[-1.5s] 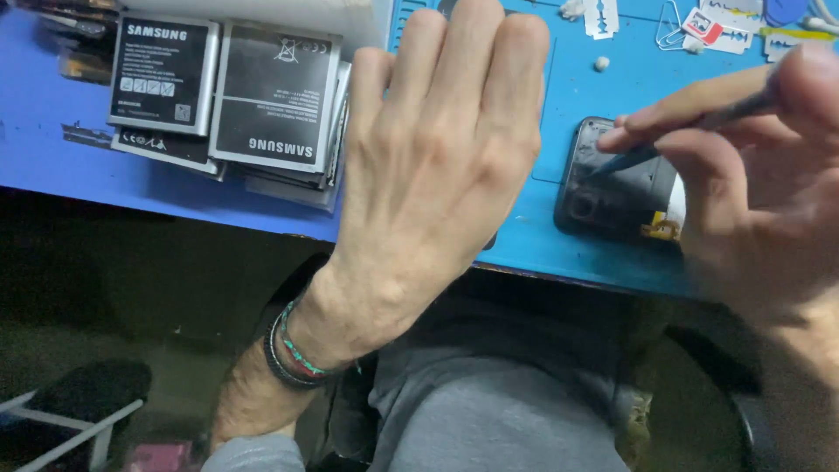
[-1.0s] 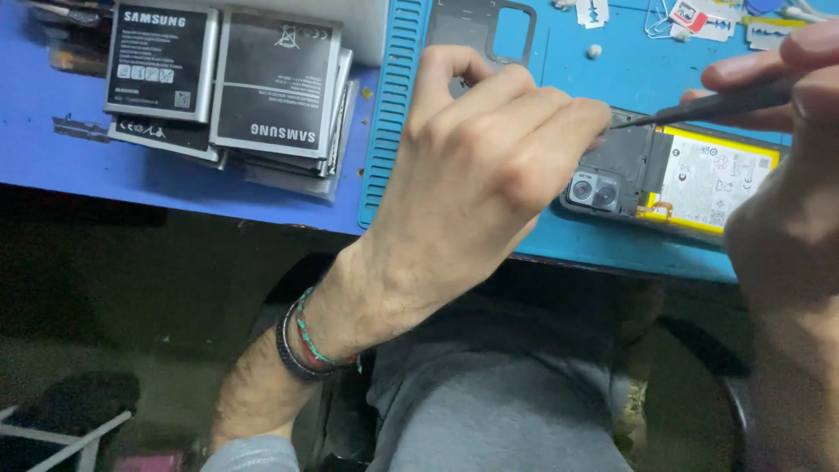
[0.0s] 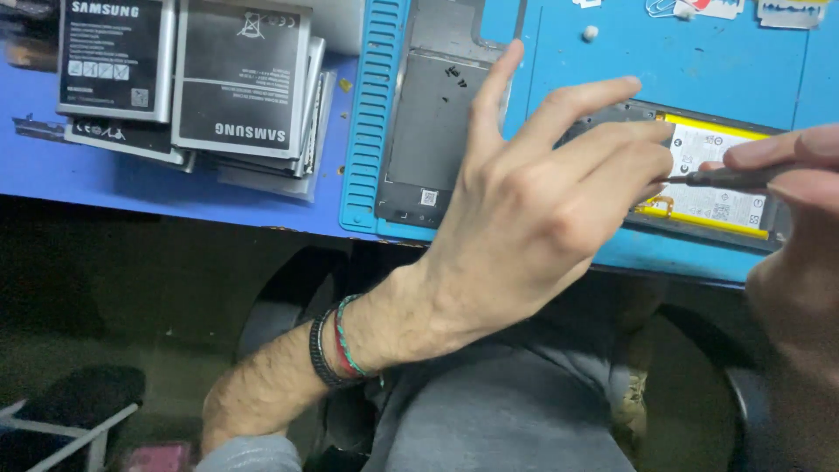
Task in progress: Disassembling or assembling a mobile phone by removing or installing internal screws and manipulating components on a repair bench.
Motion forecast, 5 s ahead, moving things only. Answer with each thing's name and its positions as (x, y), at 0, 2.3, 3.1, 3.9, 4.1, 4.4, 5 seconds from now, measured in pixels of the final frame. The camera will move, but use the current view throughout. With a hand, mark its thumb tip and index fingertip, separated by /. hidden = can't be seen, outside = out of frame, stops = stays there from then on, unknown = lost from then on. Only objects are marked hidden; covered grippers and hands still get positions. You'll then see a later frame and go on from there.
dark precision screwdriver: (767, 177) (727, 197) (765, 170) (761, 174) (760, 175) (759, 176) (750, 182)
left hand: (650, 161)/(655, 167) (393, 74)/(434, 108) (410, 41)/(448, 74) (399, 34)/(454, 29) (450, 26)/(470, 53) (566, 123)/(553, 182) (623, 182)/(595, 177)
right hand: (753, 177)/(763, 189) (737, 192)/(747, 189) (752, 161)/(705, 162) unknown

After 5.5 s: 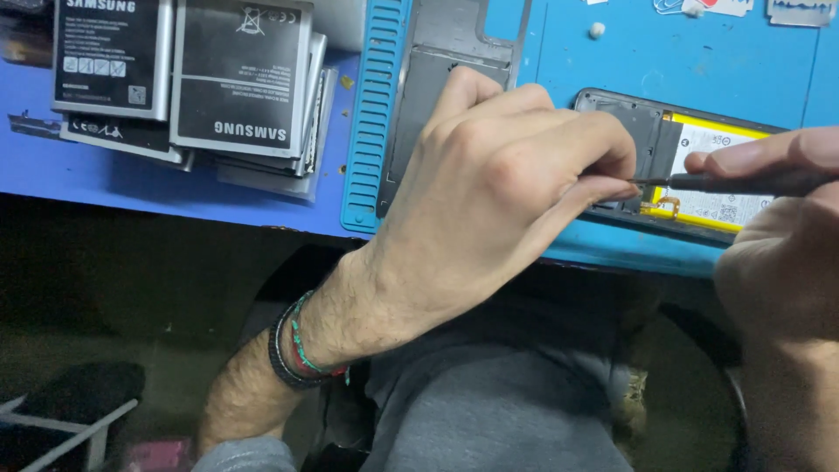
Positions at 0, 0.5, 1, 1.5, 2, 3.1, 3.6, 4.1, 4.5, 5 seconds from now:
dark precision screwdriver: (747, 184) (731, 206) (719, 213) (711, 212) (709, 212) (713, 183) (720, 200) (731, 210) (727, 172) (723, 205)
left hand: (632, 179)/(603, 181) (607, 185)/(582, 200) (606, 215)/(587, 201) (574, 225)/(594, 105) (581, 223)/(587, 102) (370, 55)/(422, 43) (407, 81)/(451, 116) (438, 6)/(480, 13) (524, 10)/(503, 7) (464, 47)/(485, 96)
right hand: (828, 192)/(796, 162) (757, 207)/(728, 220) (714, 207)/(713, 206) (732, 215)/(711, 197) (719, 206)/(709, 168) (743, 200)/(719, 130) (710, 236)/(712, 175) (699, 230)/(670, 219) (748, 231)/(705, 174) (680, 205)/(684, 190)

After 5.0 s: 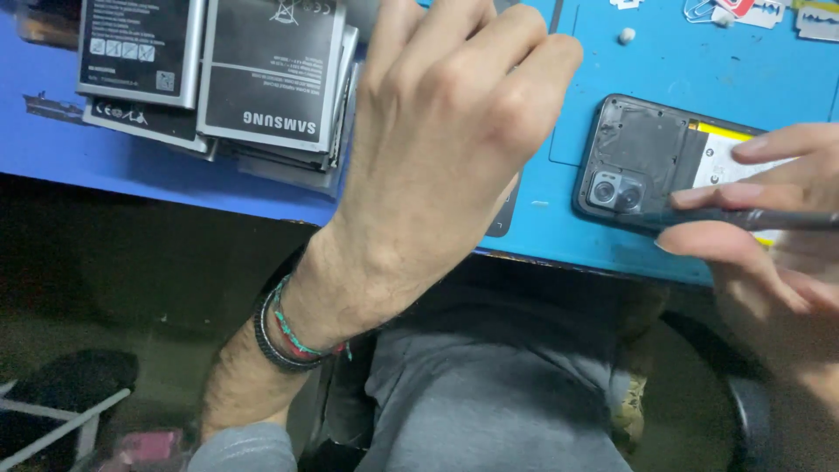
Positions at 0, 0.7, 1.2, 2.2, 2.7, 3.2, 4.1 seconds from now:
dark precision screwdriver: (741, 219) (763, 204) (791, 200) (786, 231) (777, 231) (771, 231) (770, 232)
left hand: (496, 50)/(517, 101) (622, 161)/(588, 151) (678, 195)/(664, 189) (679, 197)/(646, 215) (658, 197)/(632, 218) (643, 240)/(684, 132) (641, 251)/(667, 147)
right hand: (698, 217)/(701, 202) (733, 190)/(729, 193) outside/(792, 186) (785, 232)/(777, 247) unknown

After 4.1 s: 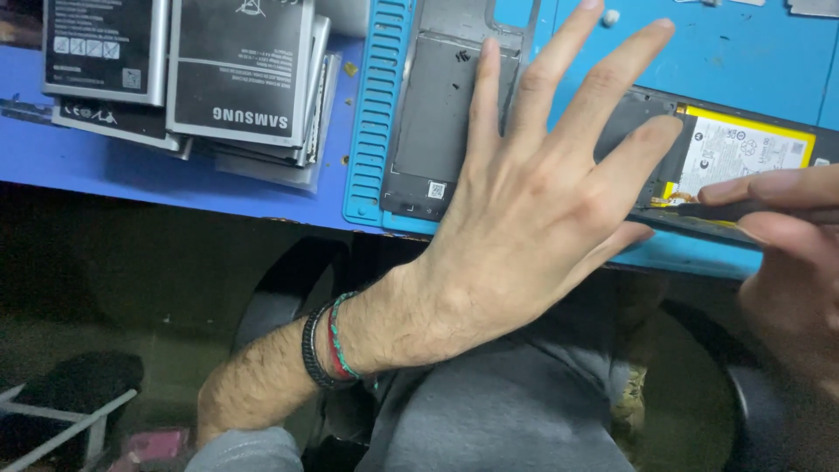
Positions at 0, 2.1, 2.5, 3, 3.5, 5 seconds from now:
dark precision screwdriver: (767, 214) (773, 196) (775, 204) (763, 193) (765, 191) outside
left hand: (633, 235)/(654, 127) (399, 93)/(438, 131) (397, 75)/(444, 118) (387, 40)/(455, 31) (383, 28)/(445, 80) (656, 132)/(640, 131)
right hand: (746, 190)/(735, 164) (807, 208)/(742, 162) (819, 231)/(776, 208) (803, 173)/(742, 127) (794, 231)/(760, 184) (813, 155)/(829, 129)

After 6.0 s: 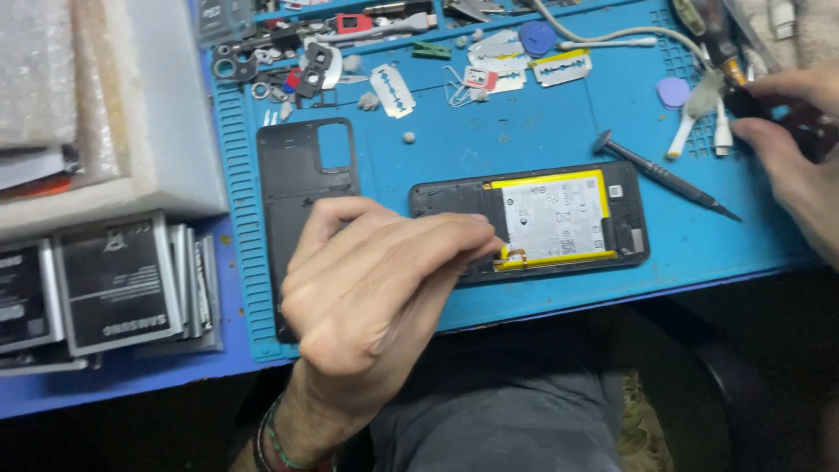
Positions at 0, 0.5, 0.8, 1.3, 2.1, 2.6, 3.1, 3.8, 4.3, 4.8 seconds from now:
black curved tweezers: (806, 128) (687, 166) (571, 200) (561, 206) (577, 197) (577, 205) (574, 211) (592, 215) (612, 162) (631, 112)
left hand: (483, 230)/(484, 234) (480, 248)/(454, 236) (468, 233)/(456, 228) (469, 233)/(463, 237) (470, 234)/(468, 239) (473, 235)/(469, 233) (471, 232)/(471, 236) (448, 227)/(476, 240) (439, 231)/(479, 244) (471, 233)/(473, 236)
right hand: (743, 126)/(749, 86) (699, 204)/(685, 155) (592, 191)/(573, 168) (586, 185)/(567, 189) (610, 182)/(596, 179) (608, 189)/(586, 186) (603, 187)/(582, 191) (628, 206)/(613, 207) unknown

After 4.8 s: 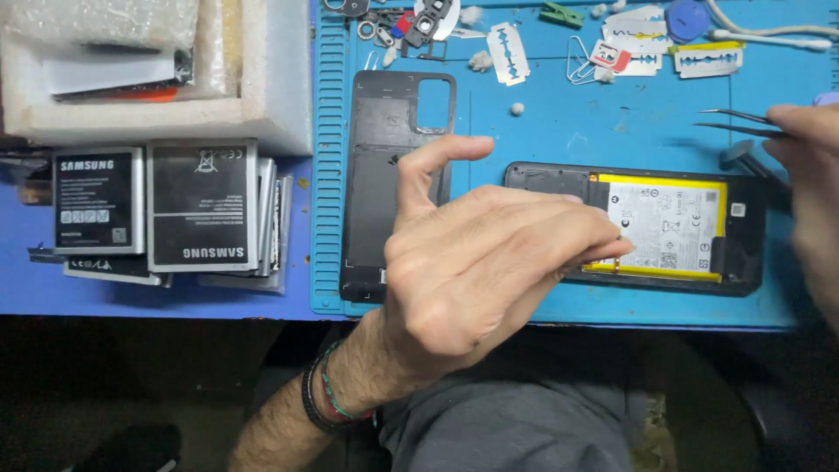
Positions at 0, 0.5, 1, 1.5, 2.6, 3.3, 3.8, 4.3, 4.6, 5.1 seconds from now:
dark precision screwdriver: (773, 181) (773, 181) (773, 181) (773, 181) (773, 181) (794, 189) (820, 116) (697, 130) (683, 135) (724, 119)
left hand: (616, 230)/(609, 234) (612, 226)/(607, 237) (602, 224)/(599, 234) (599, 244)/(593, 252) (419, 207)/(397, 221) (428, 190)/(426, 203) (469, 194)/(446, 211) (542, 183)/(532, 193) (543, 179)/(528, 189) (550, 179)/(542, 191)
right hand: (780, 152)/(766, 109) (786, 131)/(786, 104) outside/(812, 70) outside (832, 140)/(833, 103) (785, 183)/(777, 143) (786, 111)/(783, 101) (720, 120)/(720, 77) (790, 136)/(743, 72) (769, 177)/(737, 89)

